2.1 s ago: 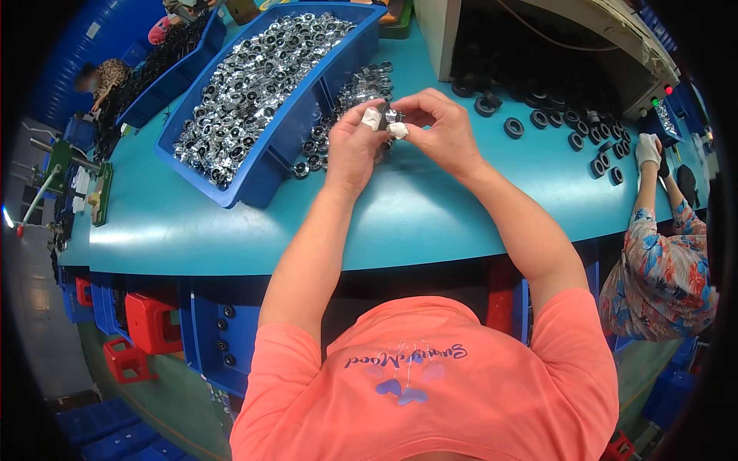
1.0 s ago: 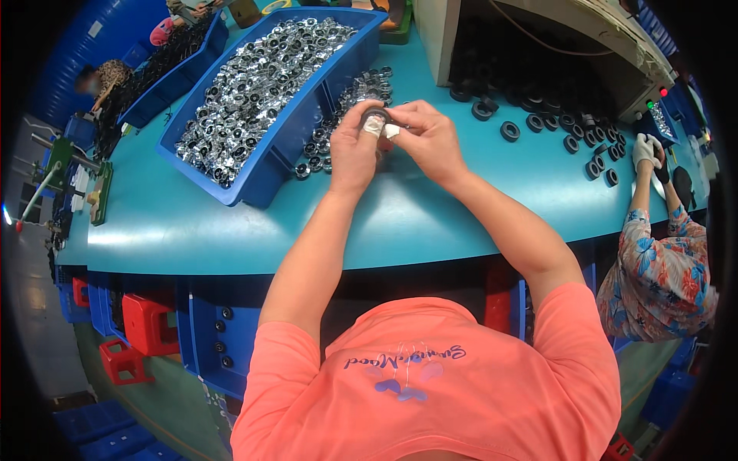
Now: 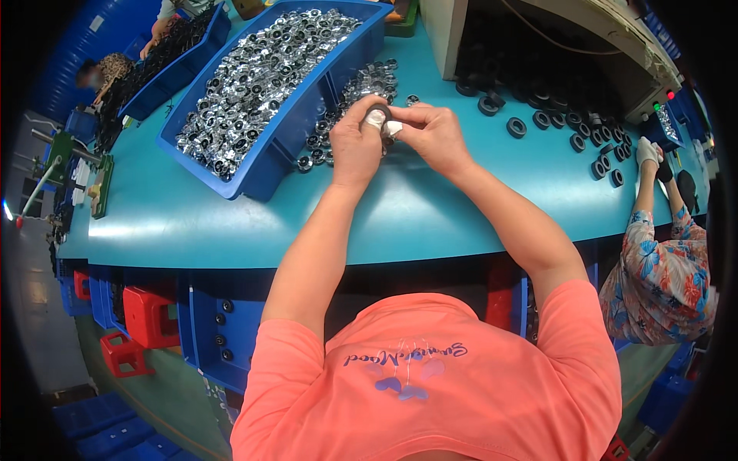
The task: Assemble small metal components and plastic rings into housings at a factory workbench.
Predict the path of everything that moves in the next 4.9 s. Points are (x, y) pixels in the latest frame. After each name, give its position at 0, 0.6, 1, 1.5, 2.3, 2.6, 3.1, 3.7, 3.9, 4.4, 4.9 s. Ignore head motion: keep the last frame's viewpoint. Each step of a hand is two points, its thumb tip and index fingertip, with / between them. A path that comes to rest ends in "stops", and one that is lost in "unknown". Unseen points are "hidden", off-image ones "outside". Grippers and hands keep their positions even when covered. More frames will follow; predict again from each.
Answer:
black rubber tire ring: (378, 115) (393, 117) (388, 116) (229, 317) (230, 324) stops
chrome wheel hub: (377, 116) (394, 117) (389, 115) (230, 318) (230, 324) stops
black rubber tire ring: (517, 127) (517, 127) (517, 127) (518, 128) (355, 112) (346, 112) (365, 105) (366, 117) (362, 116) stops
chrome wheel hub: hidden hidden (398, 152) (398, 152) (394, 152) (397, 149) (404, 108) (398, 115) stops
left hand: (380, 116)/(384, 98) (401, 133)/(396, 99) (401, 133)/(385, 100) (212, 317)/(189, 302) (332, 101)/(362, 89) (325, 104)/(353, 87) (366, 116)/(360, 92) (379, 130)/(365, 104) (376, 129)/(361, 103) (375, 134)/(350, 99) (369, 134)/(353, 99)
right hand: (391, 130)/(385, 115) (400, 117)/(392, 114) (460, 78)/(448, 69) (517, 141)/(525, 117) (396, 144)/(393, 123) (393, 159)/(388, 147) (407, 117)/(397, 99) (402, 125)/(391, 106) (399, 128)/(389, 105) stops

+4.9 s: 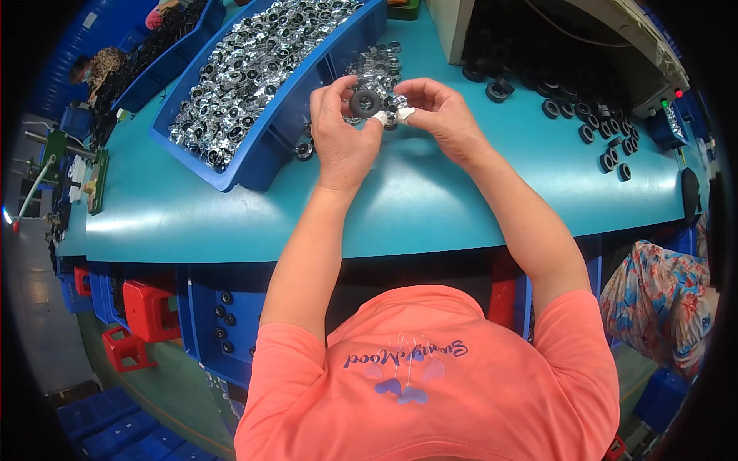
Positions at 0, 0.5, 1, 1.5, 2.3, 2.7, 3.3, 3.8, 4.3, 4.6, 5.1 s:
black rubber tire ring: (366, 104) (366, 93) (372, 98) (376, 102) (383, 103) (381, 103) (373, 106) (376, 105) (381, 107) (376, 111) (389, 110)
chrome wheel hub: (399, 101) (399, 99) (398, 99) (403, 94) (389, 104) (384, 105) (374, 107) (376, 106) (380, 107) (384, 108) (390, 110)
left hand: (374, 118)/(357, 81) (360, 96)/(367, 82) (345, 97)/(374, 89) (354, 100)/(377, 91) (361, 104)/(388, 92) (384, 106)/(392, 94) (378, 106)/(380, 92) (380, 103)/(387, 91) (376, 106)/(384, 90) (376, 108)/(377, 92) (392, 126)/(389, 89)
right hand: (407, 118)/(393, 92) (403, 116)/(397, 89) (396, 113)/(399, 88) (396, 113)/(402, 87) (397, 118)/(395, 102) (399, 120)/(393, 102) (390, 117)/(385, 105) (396, 115)/(386, 96) (397, 116)/(388, 94) (391, 118)/(382, 99) (398, 114)/(388, 98)

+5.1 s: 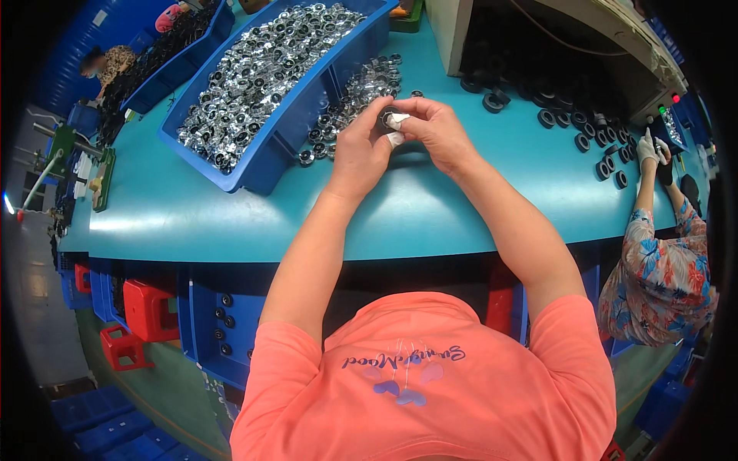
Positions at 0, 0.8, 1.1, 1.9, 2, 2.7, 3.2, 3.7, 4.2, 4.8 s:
black rubber tire ring: (389, 120) (385, 117) (380, 116) (329, 165) (256, 231) (234, 323) stops
chrome wheel hub: (390, 120) (387, 117) (380, 116) (329, 165) (256, 231) (234, 323) stops
black rubber tire ring: (492, 103) (492, 103) (492, 103) (492, 103) (488, 101) (447, 86) (368, 113) stops
chrome wheel hub: (416, 95) (416, 95) (416, 95) (416, 95) (416, 95) (416, 95) (419, 97) (415, 112) (414, 110) (427, 97)
left hand: (391, 135)/(388, 100) (402, 132)/(390, 100) (399, 130)/(384, 104) (345, 180)/(327, 151) (276, 234)/(261, 213) (335, 156)/(350, 141) (344, 99)/(377, 92) (348, 103)/(377, 93) (345, 101)/(378, 96) (343, 102)/(367, 104)
right hand: (396, 123)/(388, 108) (401, 116)/(387, 107) (402, 115)/(385, 104) (424, 110)/(407, 97) (461, 93)/(452, 80) (449, 108)/(453, 89) (422, 99)/(418, 83) (414, 118)/(412, 106) (419, 114)/(415, 104) (424, 99)/(422, 90)

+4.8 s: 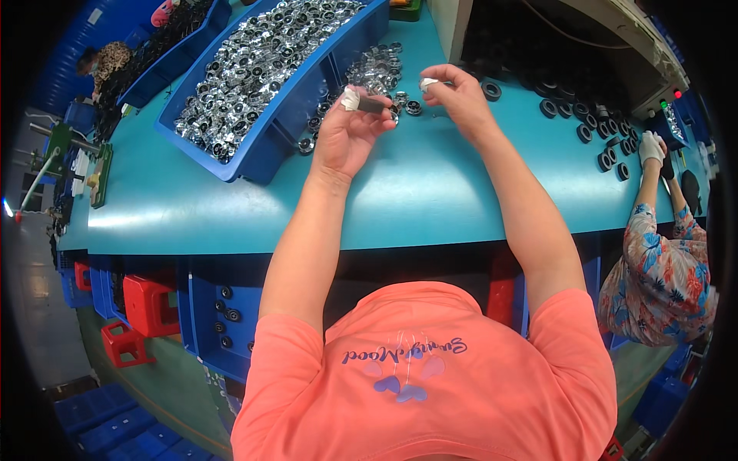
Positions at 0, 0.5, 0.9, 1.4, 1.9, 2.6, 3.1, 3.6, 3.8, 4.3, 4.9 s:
black rubber tire ring: (370, 105) (355, 108) (357, 108) (358, 102) (361, 100) (371, 105) (376, 107) (380, 103) (385, 100) (384, 101) (374, 105)
chrome wheel hub: (428, 85) (417, 87) (416, 90) (416, 87) (416, 89) (402, 99) (390, 103) (389, 103) (388, 104) (385, 103) (375, 107)
left hand: (342, 90)/(367, 91) (330, 88)/(360, 106) (331, 92)/(362, 106) (331, 91)/(361, 83) (335, 92)/(363, 82) (349, 90)/(369, 98) (360, 93)/(376, 94) (369, 96)/(383, 92) (384, 101)/(396, 95) (382, 100)/(391, 89) (378, 102)/(384, 94)
right hand: (425, 87)/(423, 78) (420, 86)/(418, 86) (417, 90)/(416, 88) (418, 92)/(416, 87) (418, 92)/(417, 87) (408, 107)/(401, 89) (393, 115)/(392, 97) (396, 113)/(395, 97) (398, 115)/(398, 98) (395, 111)/(393, 95) (392, 121)/(384, 101)

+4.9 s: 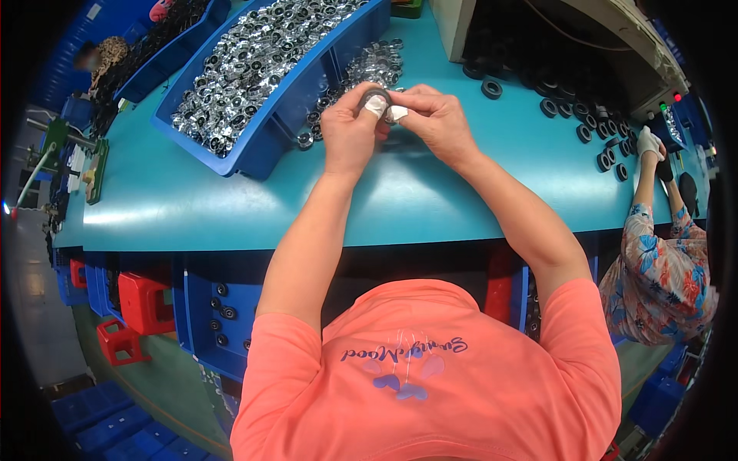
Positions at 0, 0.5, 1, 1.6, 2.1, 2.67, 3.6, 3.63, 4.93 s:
black rubber tire ring: (376, 100) (380, 102) (392, 98) (393, 98) (396, 100) (384, 94) (248, 218) (233, 235) (221, 333)
chrome wheel hub: (376, 103) (379, 103) (395, 98) (395, 98) (398, 100) (387, 94) (248, 218) (233, 235) (221, 333)
black rubber tire ring: (491, 89) (491, 89) (491, 89) (491, 89) (491, 89) (491, 89) (491, 89) (495, 91) (384, 101)
left hand: (380, 97)/(386, 90) (380, 99)/(388, 90) (396, 115)/(390, 79) (399, 117)/(393, 82) (404, 117)/(398, 87) (367, 89)/(396, 103) (238, 203)/(253, 203) (228, 224)/(238, 225) (394, 113)/(384, 87)
right hand: (394, 117)/(385, 96) (396, 115)/(389, 92) (405, 102)/(396, 90) (403, 97)/(394, 90) (406, 95)/(397, 85) (406, 101)/(393, 79) (488, 77)/(498, 67) (490, 82)/(501, 70) (419, 118)/(413, 96)

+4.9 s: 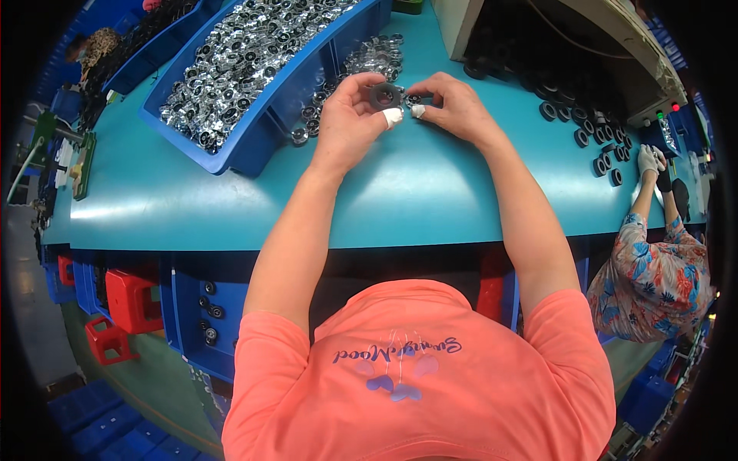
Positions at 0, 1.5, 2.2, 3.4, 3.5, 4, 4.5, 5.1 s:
black rubber tire ring: (385, 97) (382, 101) (376, 97) (375, 96) (382, 91) (379, 94) (203, 315) (224, 351)
chrome wheel hub: (411, 100) (394, 100) (376, 98) (374, 99) (383, 93) (381, 94) (203, 315) (224, 351)
black rubber tire ring: (475, 70) (475, 70) (475, 70) (475, 70) (475, 70) (475, 70) (475, 70) (404, 79)
left hand: (395, 110)/(385, 82) (368, 90)/(390, 93) (382, 93)/(386, 85) (381, 101)/(379, 79) (387, 105)/(378, 73) (392, 110)/(377, 76) (201, 311)/(181, 296) (391, 89)/(386, 64)
right hand: (418, 116)/(413, 93) (399, 108)/(398, 88) (397, 109)/(392, 84) (394, 108)/(386, 87) (397, 103)/(387, 82) (435, 77)/(432, 58) (466, 80)/(479, 65) (413, 96)/(416, 68)

